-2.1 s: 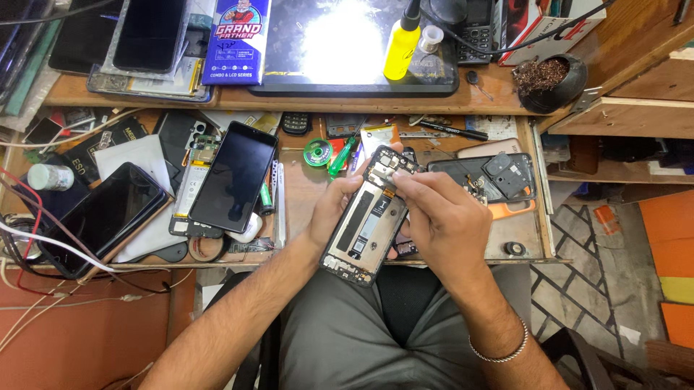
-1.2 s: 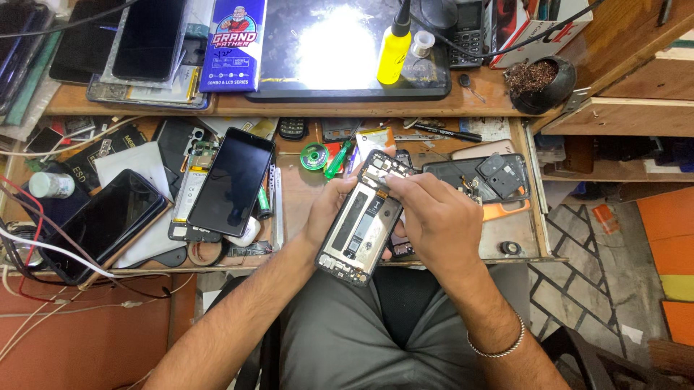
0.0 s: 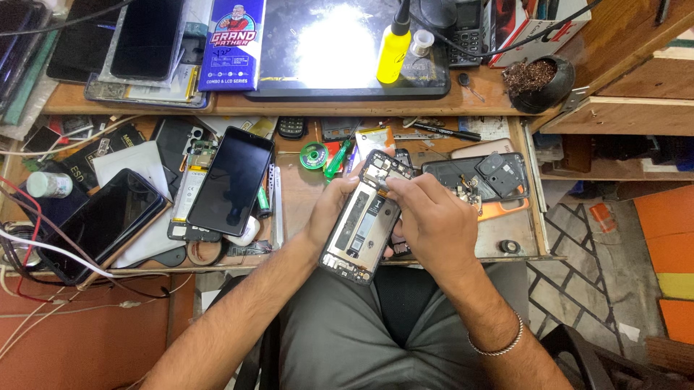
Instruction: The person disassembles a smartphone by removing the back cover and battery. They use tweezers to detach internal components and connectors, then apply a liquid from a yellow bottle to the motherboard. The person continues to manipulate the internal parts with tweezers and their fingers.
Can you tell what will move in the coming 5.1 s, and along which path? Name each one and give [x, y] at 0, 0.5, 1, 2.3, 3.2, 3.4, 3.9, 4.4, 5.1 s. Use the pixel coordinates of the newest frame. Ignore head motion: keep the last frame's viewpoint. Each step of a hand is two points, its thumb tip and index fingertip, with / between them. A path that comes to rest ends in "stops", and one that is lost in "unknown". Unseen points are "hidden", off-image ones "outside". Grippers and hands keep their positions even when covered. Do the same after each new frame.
opened smartphone frame: [367, 217] [366, 217] [367, 213] [366, 213] [365, 210] [366, 209] [365, 210] [369, 207] [370, 199]
left hand: [356, 180]/[390, 151] [356, 180]/[390, 149] [354, 179]/[387, 146] [353, 179]/[388, 149] [345, 176]/[371, 134] [344, 176]/[373, 135] [346, 176]/[377, 136] [350, 179]/[372, 134] [352, 187]/[346, 128]
right hand: [398, 196]/[391, 180] [397, 193]/[393, 179] [401, 189]/[397, 176] [395, 186]/[391, 174] [389, 182]/[382, 165] [387, 182]/[380, 166] [390, 183]/[380, 166] [397, 175]/[398, 161] [360, 171]/[362, 170]

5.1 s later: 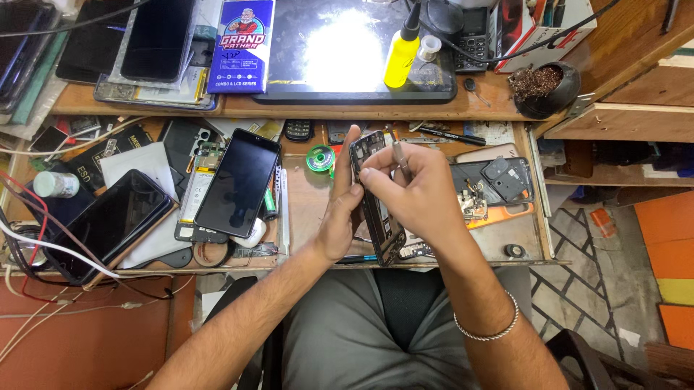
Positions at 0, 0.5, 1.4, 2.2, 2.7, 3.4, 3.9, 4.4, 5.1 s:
opened smartphone frame: [376, 200] [376, 200] [371, 204] [374, 203] [372, 197] [376, 202] [379, 202] [382, 209] [358, 218]
slim metal blade tool: [399, 155] [386, 170] [388, 172] [396, 167] [402, 171] [400, 181] [401, 192] [410, 180] [411, 161]
left hand: [359, 188]/[353, 129] [364, 189]/[352, 137] [360, 185]/[352, 132] [359, 190]/[350, 135] [357, 188]/[339, 137] [363, 202]/[351, 149] [369, 207]/[357, 155] [364, 196]/[357, 140] [355, 171]/[388, 167]
right hand: [367, 172]/[369, 171] [372, 175]/[376, 170] [378, 175]/[379, 168] [372, 175]/[377, 174] [367, 182]/[366, 167] [375, 184]/[378, 180] [379, 192]/[383, 190] [388, 180]/[390, 175] [390, 173]/[385, 159]

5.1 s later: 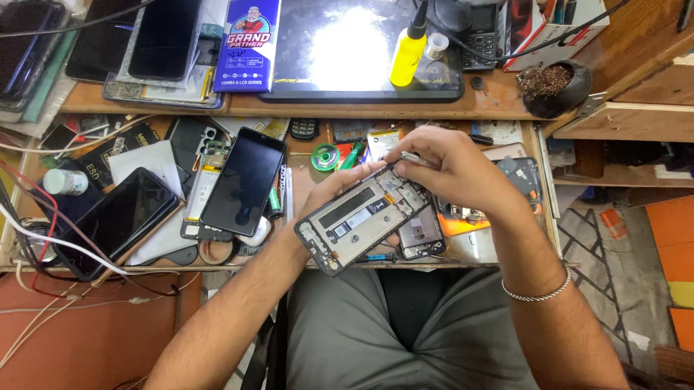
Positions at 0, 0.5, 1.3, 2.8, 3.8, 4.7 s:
opened smartphone frame: [363, 216] [368, 158] [347, 182] [274, 157] [217, 151] [277, 151]
slim metal blade tool: [418, 159] [470, 148] [447, 154] [329, 219] stops
left hand: [361, 169]/[393, 165] [290, 161]/[366, 135] [379, 198]/[364, 149] [295, 145]/[289, 116] [198, 136]/[221, 111] [308, 149]/[292, 111]
right hand: [396, 171]/[391, 156] [427, 156]/[422, 148] [449, 166]/[440, 134] [354, 209]/[351, 191] [415, 141]/[422, 137] [325, 225]/[323, 202]

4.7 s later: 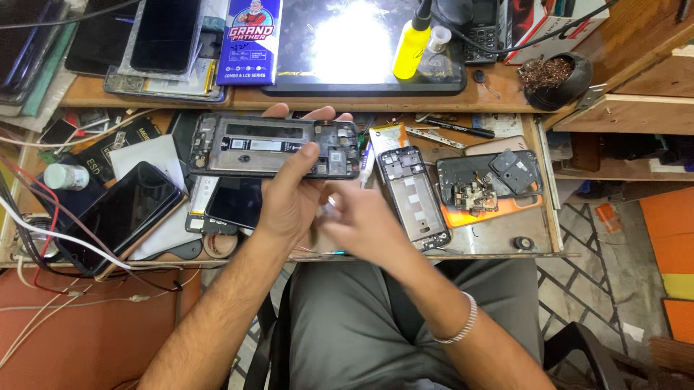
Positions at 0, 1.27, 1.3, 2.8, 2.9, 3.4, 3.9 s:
opened smartphone frame: [274, 146] [354, 198] stops
slim metal blade tool: [327, 210] [471, 232] [472, 232] [475, 244] [475, 244] [484, 226] [476, 209]
left hand: [306, 144]/[288, 105] [375, 193]/[371, 171] [375, 193]/[371, 171] [379, 194]/[375, 174] [379, 194]/[376, 173] [386, 209]/[379, 175] [384, 212]/[379, 176]
right hand: [323, 222]/[321, 198] [413, 215]/[418, 199] [412, 215]/[418, 199] [420, 214]/[415, 204] [420, 214]/[416, 204] [425, 209]/[426, 196] [428, 205]/[428, 192]

